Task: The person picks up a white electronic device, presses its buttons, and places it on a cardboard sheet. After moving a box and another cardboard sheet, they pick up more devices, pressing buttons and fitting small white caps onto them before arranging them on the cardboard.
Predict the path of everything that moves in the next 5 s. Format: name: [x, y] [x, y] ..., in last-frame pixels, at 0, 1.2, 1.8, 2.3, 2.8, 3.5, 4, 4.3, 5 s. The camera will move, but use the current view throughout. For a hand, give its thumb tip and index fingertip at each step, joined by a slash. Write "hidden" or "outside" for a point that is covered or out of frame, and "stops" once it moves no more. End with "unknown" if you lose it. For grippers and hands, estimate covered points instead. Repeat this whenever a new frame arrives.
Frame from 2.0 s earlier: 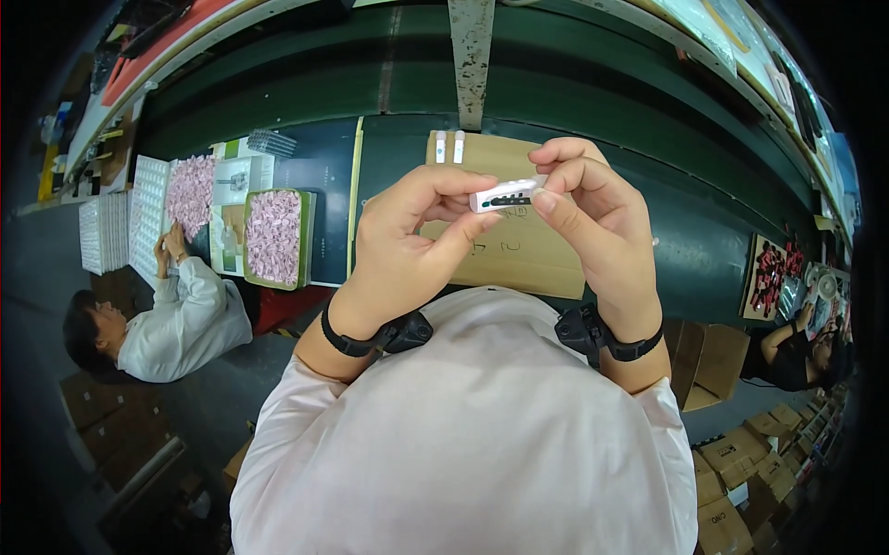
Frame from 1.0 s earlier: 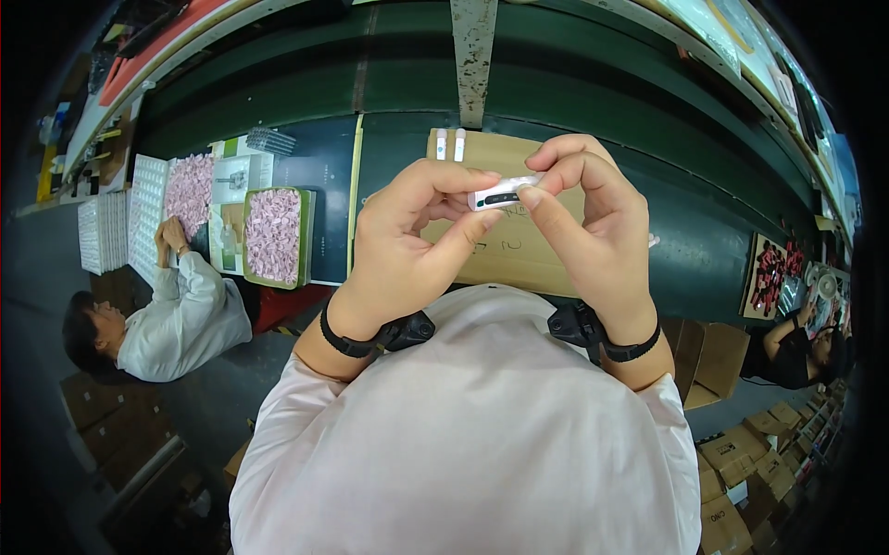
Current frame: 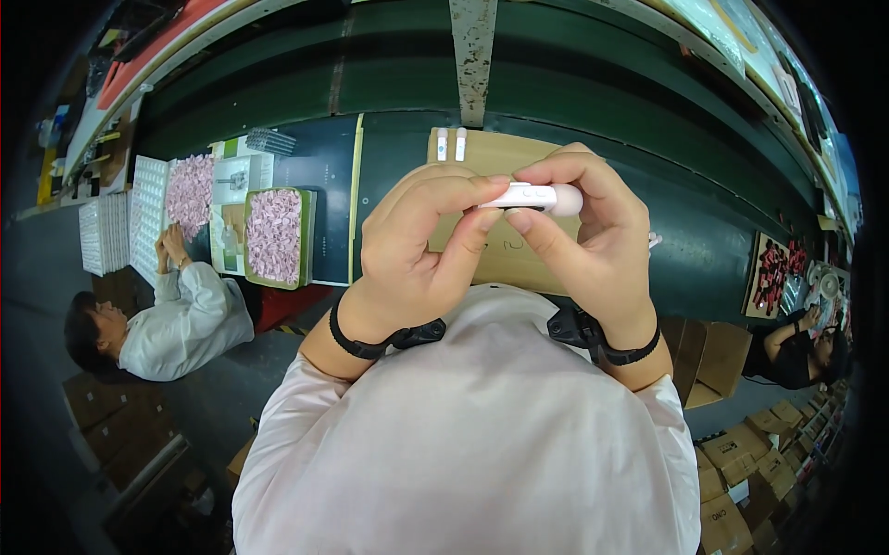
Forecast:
small white electronic device: [531, 198] [520, 216] [531, 223] [508, 153] [489, 151] stops
small white electronic device: hidden hidden hidden hidden hidden [631, 230] [599, 191] [552, 219] [527, 241]
left hand: [489, 216]/[492, 187] [475, 224]/[478, 179] [496, 241]/[489, 192] [482, 205]/[475, 193] [490, 245]/[492, 227] [477, 227]/[477, 214] [510, 208]/[512, 190] [531, 228]/[538, 196] [518, 257]/[519, 227]
right hand: [516, 217]/[526, 180] [529, 238]/[540, 191] [536, 235]/[549, 206] [513, 153]/[519, 138] [484, 143]/[488, 139] [633, 229]/[635, 222] [603, 202]/[612, 191] [562, 241]/[574, 214] [542, 263]/[556, 235]

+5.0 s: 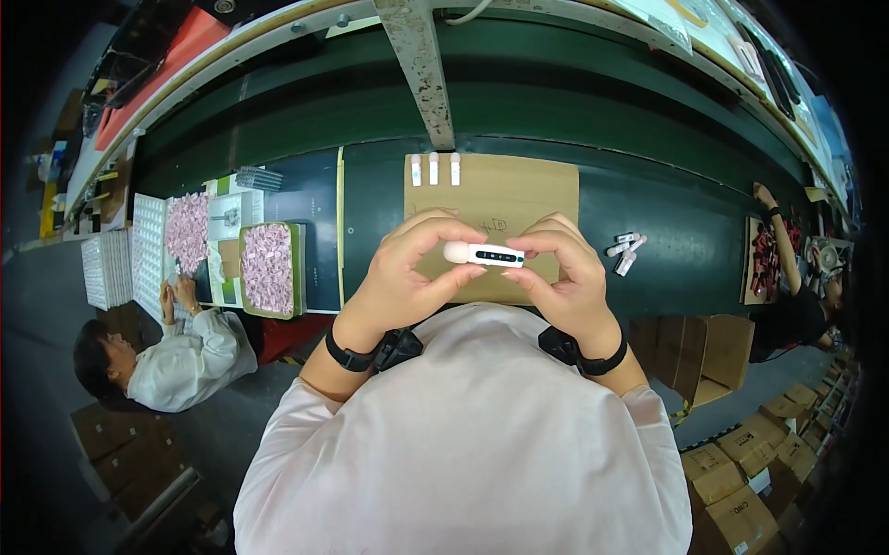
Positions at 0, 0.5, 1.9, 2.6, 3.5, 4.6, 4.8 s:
small white electronic device: [485, 254] [482, 239] [479, 169] stops
small white electronic device: [625, 237] [625, 237] [625, 237] [627, 237] [526, 217] [490, 234] [473, 221]
left hand: [478, 270]/[475, 242] [481, 257]/[478, 230] [437, 228]/[434, 221] [440, 229]/[438, 223] [489, 238]/[493, 210] [482, 254]/[478, 227] [472, 234]/[483, 216]
right hand: [504, 274]/[513, 245] [503, 265]/[511, 247] [492, 164]/[498, 158] [629, 247]/[625, 236] [516, 246]/[517, 215] [504, 258]/[510, 234] [497, 254]/[496, 237]

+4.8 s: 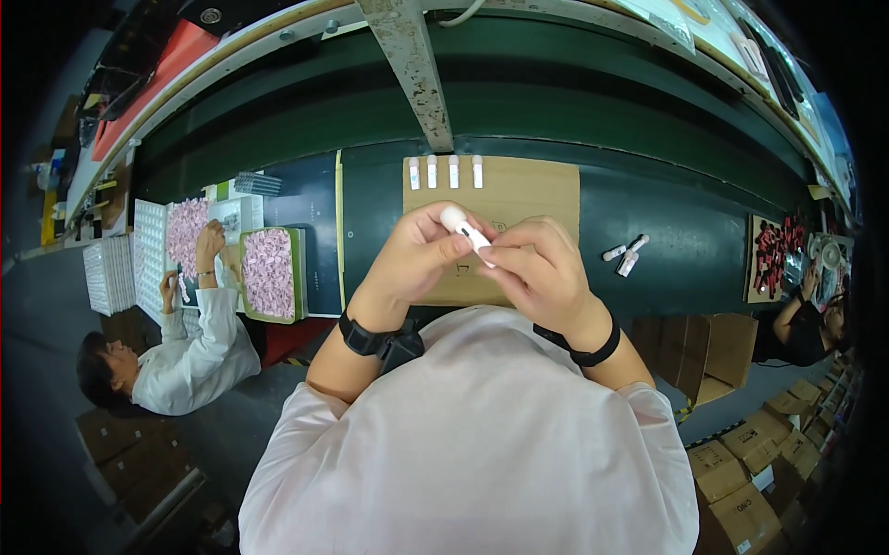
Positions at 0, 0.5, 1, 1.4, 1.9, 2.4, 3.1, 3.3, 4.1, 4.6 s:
small white electronic device: [468, 234] [480, 214] [496, 176] stops
small white electronic device: [638, 244] [638, 244] [638, 244] [638, 244] [637, 245] [577, 196] [520, 242] [516, 242] [510, 235] [541, 246]
left hand: [469, 243]/[480, 223] [468, 209]/[492, 216] [476, 199]/[478, 167] [481, 202]/[488, 165] [448, 223]/[450, 203] [480, 219]/[482, 195] [491, 248]/[490, 229] [490, 249]/[489, 229] [488, 238]/[486, 224] [520, 243]/[520, 231]
right hand: [495, 262]/[494, 246] [491, 200]/[484, 188] [498, 167]/[500, 163] [522, 170]/[524, 165] [635, 244]/[642, 253] [571, 211]/[575, 199] [510, 253]/[518, 229] [509, 253]/[516, 230] [513, 251]/[522, 227] [531, 260]/[545, 240]

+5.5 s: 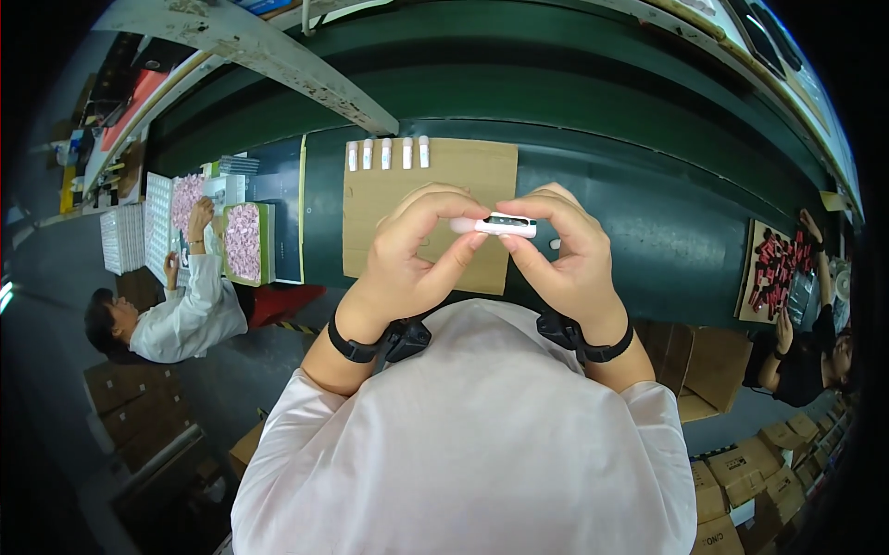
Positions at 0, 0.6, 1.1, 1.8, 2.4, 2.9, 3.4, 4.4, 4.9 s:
small white electronic device: [495, 225] [537, 222] [530, 222] [452, 230] [434, 229] [454, 232] [547, 214] [615, 167] [638, 167]
left hand: [480, 235]/[477, 214] [518, 230]/[523, 209] [510, 231]/[512, 207] [443, 227]/[446, 216] [431, 223]/[435, 213] [452, 230]/[459, 220] [538, 208]/[540, 199] [614, 154]/[606, 158] [638, 154]/[630, 158]
right hand: [508, 236]/[506, 209] [549, 232]/[548, 207] [542, 237]/[540, 207] [462, 255]/[463, 219] [448, 252]/[456, 234] [469, 257]/[478, 238] [565, 238]/[578, 218] [817, 203]/[817, 200] [815, 201]/[817, 198]

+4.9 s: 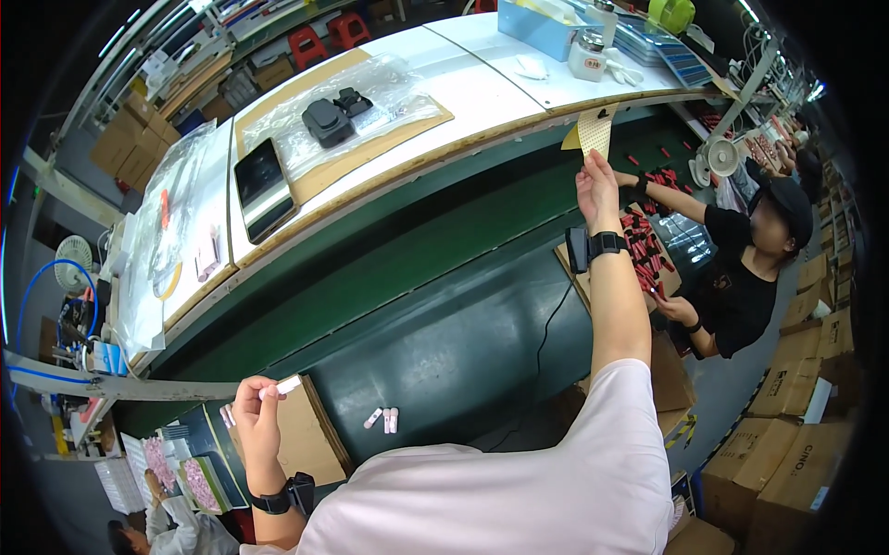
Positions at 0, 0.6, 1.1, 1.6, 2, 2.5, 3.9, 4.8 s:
small white electronic device: [281, 388] [284, 388] [291, 389] [336, 404] [302, 440] [298, 448] [228, 214] [202, 250]
small white electronic device: [372, 418] [372, 418] [372, 418] [372, 418] [372, 418] [372, 418] [372, 418] [353, 416]
left hand: [270, 384]/[273, 387] [275, 384]/[277, 386] [283, 383]/[285, 384] [334, 414]/[319, 401] [320, 440]/[298, 432] [319, 444]/[296, 439] [270, 444]/[266, 437] [261, 476]/[258, 469]
right hand: [587, 158]/[591, 151] [583, 153]/[587, 148] [542, 199]/[543, 193] [358, 372]/[355, 371] [322, 424]/[323, 427] [317, 430]/[313, 426] [253, 208]/[259, 191] [364, 416]/[360, 410]

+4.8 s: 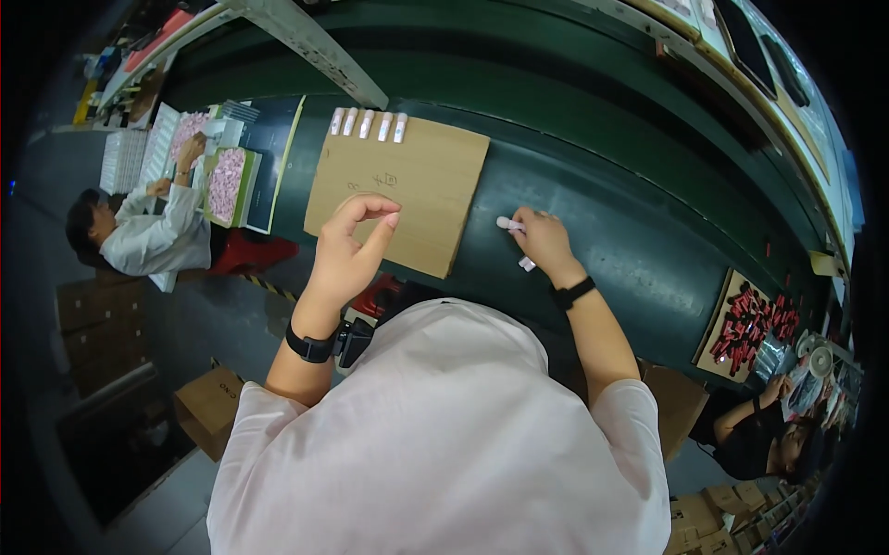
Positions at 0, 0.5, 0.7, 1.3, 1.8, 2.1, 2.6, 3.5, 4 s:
small white electronic device: [704, 1] outside outside outside hidden hidden hidden hidden hidden
small white electronic device: [511, 225] [335, 209] [281, 203] [252, 194] [331, 167] [412, 139] [421, 130] stops
pair of small white electronic devices: [526, 264] [526, 264] [526, 264] [526, 264] [526, 264] hidden hidden [528, 227] hidden
left hand: [393, 221]/[394, 208] [347, 225]/[351, 202] [310, 218]/[310, 198] [297, 207]/[301, 184] [340, 176]/[343, 157] [334, 186]/[336, 175] [333, 187]/[335, 180] [369, 184]/[374, 175] [348, 184]/[351, 172]
right hand: [514, 232]/[516, 223] [381, 229]/[384, 210] [335, 222]/[340, 201] [316, 213]/[316, 191] [374, 171]/[376, 160] [437, 138]/[438, 133] [450, 131]/[454, 125] [515, 231]/[531, 235] [367, 199]/[379, 184]

